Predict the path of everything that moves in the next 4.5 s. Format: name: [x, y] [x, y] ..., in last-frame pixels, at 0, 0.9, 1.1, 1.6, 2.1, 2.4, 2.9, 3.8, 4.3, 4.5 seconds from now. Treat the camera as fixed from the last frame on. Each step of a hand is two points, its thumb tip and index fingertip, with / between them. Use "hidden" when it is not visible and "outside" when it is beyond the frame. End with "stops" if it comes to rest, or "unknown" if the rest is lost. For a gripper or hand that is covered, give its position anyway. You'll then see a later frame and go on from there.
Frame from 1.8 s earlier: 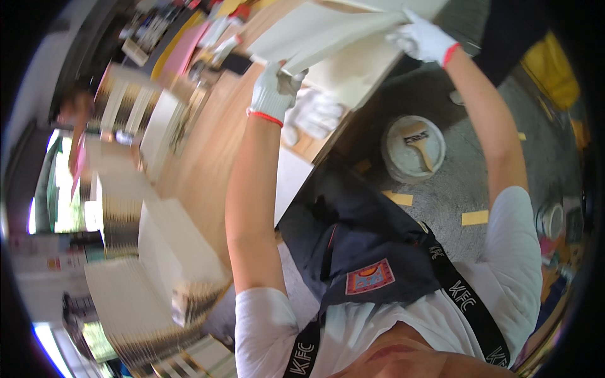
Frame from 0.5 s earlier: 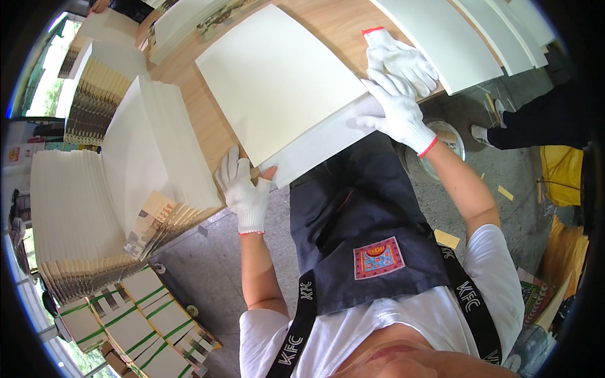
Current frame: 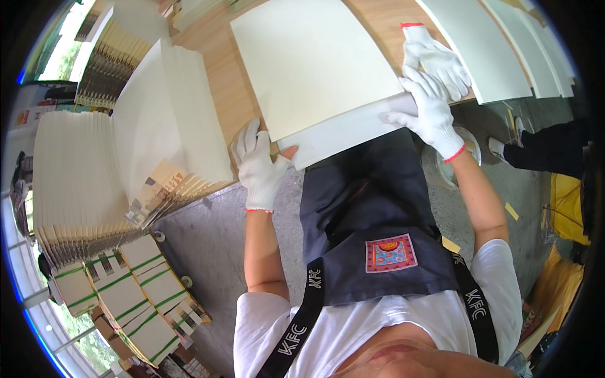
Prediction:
white sheet with printed flap: [312, 62] [314, 64] [314, 65] [312, 63] [313, 60] [313, 59] [319, 60] [306, 48] [304, 45] [301, 40]
left hand: [293, 149]/[268, 131] [294, 149]/[266, 125] [293, 149]/[266, 125] [293, 147]/[266, 129] [292, 147]/[266, 127] [290, 169]/[289, 147] [286, 147]/[289, 141] [296, 111]/[282, 113] [297, 109]/[332, 75] [296, 109]/[353, 93]
right hand: [390, 114]/[404, 77] [390, 113]/[401, 72] [392, 112]/[402, 71] [389, 112]/[402, 70] [389, 111]/[402, 70] [388, 110]/[401, 69] [400, 91]/[398, 66] [365, 87]/[375, 80] [360, 80]/[371, 75] [368, 67]/[371, 59]

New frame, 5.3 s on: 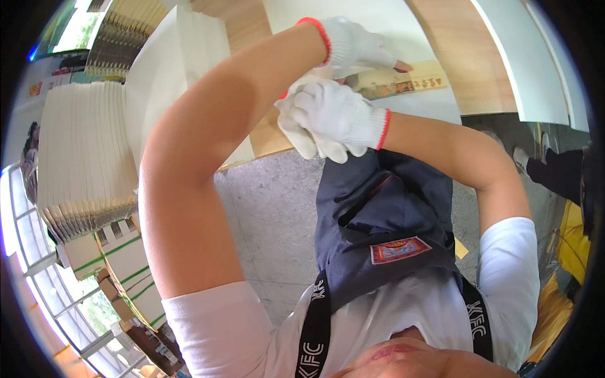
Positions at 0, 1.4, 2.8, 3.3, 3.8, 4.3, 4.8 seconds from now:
white sheet with printed flap: [364, 21] [339, 15] [154, 105] [187, 89] stops
white sheet with printed flap: [523, 57] [523, 57] [523, 57] [523, 57] [538, 66] [532, 60] [533, 60]
loose white glove with red cuff: [310, 130] [490, 63] stops
left hand: [374, 86]/[394, 67] [294, 73]/[298, 71] [138, 177]/[126, 181] [463, 69]/[447, 42] [505, 71]/[509, 77] [500, 55]/[497, 61] [503, 74]/[506, 81]
right hand: [310, 130]/[293, 118] [420, 5]/outside [177, 78]/[214, 55] [408, 133]/[413, 123] [479, 164]/[470, 156] [508, 147]/[498, 135] [519, 140]/[529, 122]

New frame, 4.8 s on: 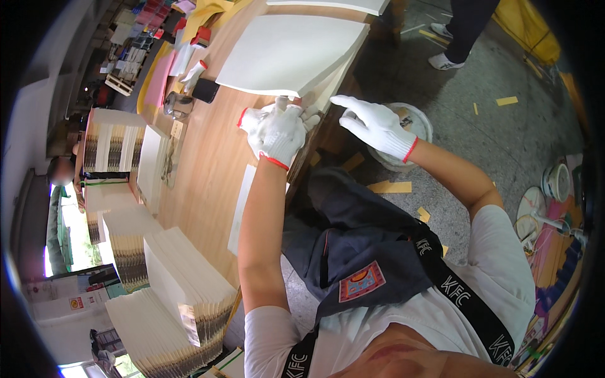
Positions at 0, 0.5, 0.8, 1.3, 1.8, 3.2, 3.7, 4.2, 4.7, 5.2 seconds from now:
white sheet with printed flap: [293, 55] [286, 52] [272, 65] [219, 195] [225, 193] [224, 188] [223, 189] [216, 195] [218, 188] [216, 189]
left hand: [295, 102]/[302, 101] [278, 91]/[284, 86] [232, 110]/[239, 100] [209, 243]/[208, 232] [256, 251]/[234, 251] [260, 250]/[238, 249] [270, 245]/[244, 232] [262, 243]/[249, 226] [244, 226]/[238, 233] [242, 229]/[227, 201]
right hand: [345, 122]/[336, 99] [379, 40]/[365, 26] [322, 25]/[324, 40] [248, 153]/[253, 153] [275, 176]/[264, 147] [282, 183]/[264, 145] [278, 176]/[263, 140] [256, 183]/[249, 172] [252, 186]/[258, 175] [253, 186]/[256, 174]

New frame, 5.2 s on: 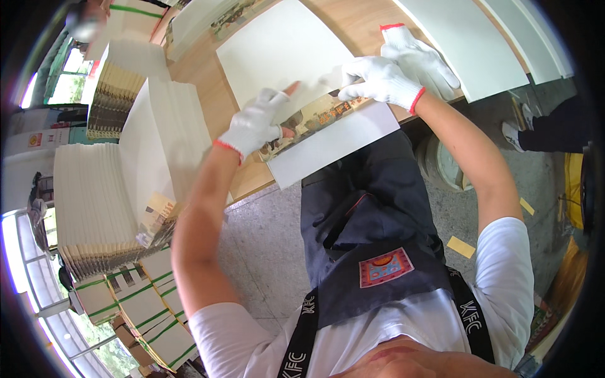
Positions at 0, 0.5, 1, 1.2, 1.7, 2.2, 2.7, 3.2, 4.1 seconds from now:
white sheet with printed flap: [286, 71] [287, 63] [288, 59] [282, 59] [281, 64] [276, 74] [267, 76] [125, 186] [139, 173]
loose white glove with red cuff: [420, 59] [397, 67] [272, 170] [280, 166] [409, 50] [413, 57] stops
left hand: [288, 132]/[293, 90] [302, 124]/[320, 87] [294, 115]/[355, 97] [287, 114]/[347, 96] [313, 116]/[329, 94] [266, 139]/[273, 135] [237, 128]/[240, 125] [125, 234]/[125, 227] [388, 125]/[384, 97]
right hand: [343, 97]/[351, 87] [407, 62]/[399, 53] [270, 162]/[261, 155] [284, 154]/[276, 146] [381, 89]/[369, 76] [375, 88]/[363, 79] [337, 37]/[327, 49] [154, 133]/[165, 108] [360, 159]/[373, 162]

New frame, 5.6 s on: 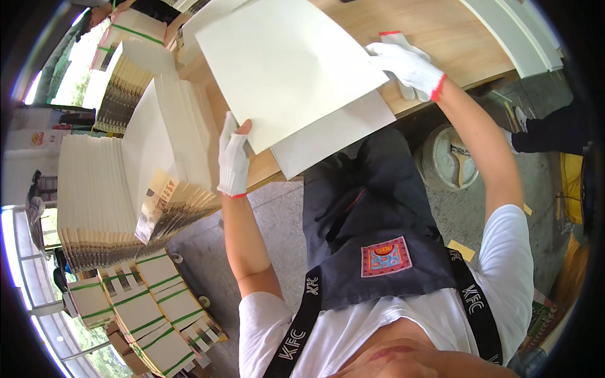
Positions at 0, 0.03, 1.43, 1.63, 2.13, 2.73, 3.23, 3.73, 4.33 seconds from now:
white sheet with printed flap: [288, 68] [287, 71] [302, 85] [303, 84] [302, 83] [302, 78] [302, 81] [302, 81] [304, 75]
left hand: [250, 118]/[248, 103] [256, 125]/[250, 114] [296, 163]/[269, 149] [295, 163]/[269, 148] [293, 163]/[267, 147] [318, 157]/[303, 133] [287, 161]/[273, 155] [287, 162]/[273, 159] [323, 154]/[316, 131]
right hand: [371, 62]/[370, 64] [368, 64]/[367, 67] [376, 115]/[381, 78] [375, 118]/[382, 80] [375, 117]/[382, 80] [373, 114]/[380, 77] [376, 113]/[381, 79] [373, 115]/[381, 74] [371, 114]/[378, 76]

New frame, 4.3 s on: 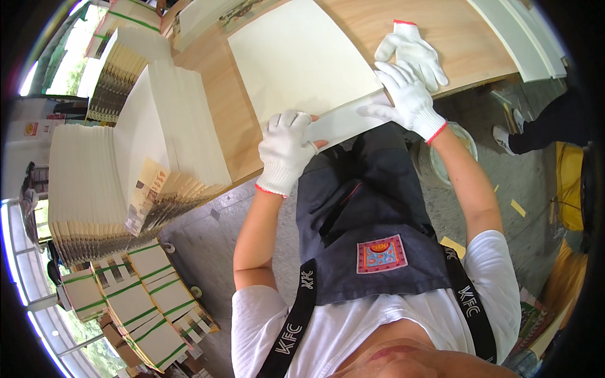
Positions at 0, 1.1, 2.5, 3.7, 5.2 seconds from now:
white sheet with printed flap: [302, 64] [295, 65] [291, 52] [296, 66] [141, 152]
loose white glove with red cuff: [414, 52] [414, 52] [332, 133] [418, 59] [418, 59]
left hand: [319, 146]/[312, 122] [295, 119]/[278, 119] [310, 95]/[347, 85] [314, 141]/[319, 129] [132, 204]/[135, 203]
right hand: [369, 107]/[378, 68] [352, 88]/[361, 83] [330, 124]/[322, 119] [375, 94]/[355, 82] [150, 126]/[177, 105]

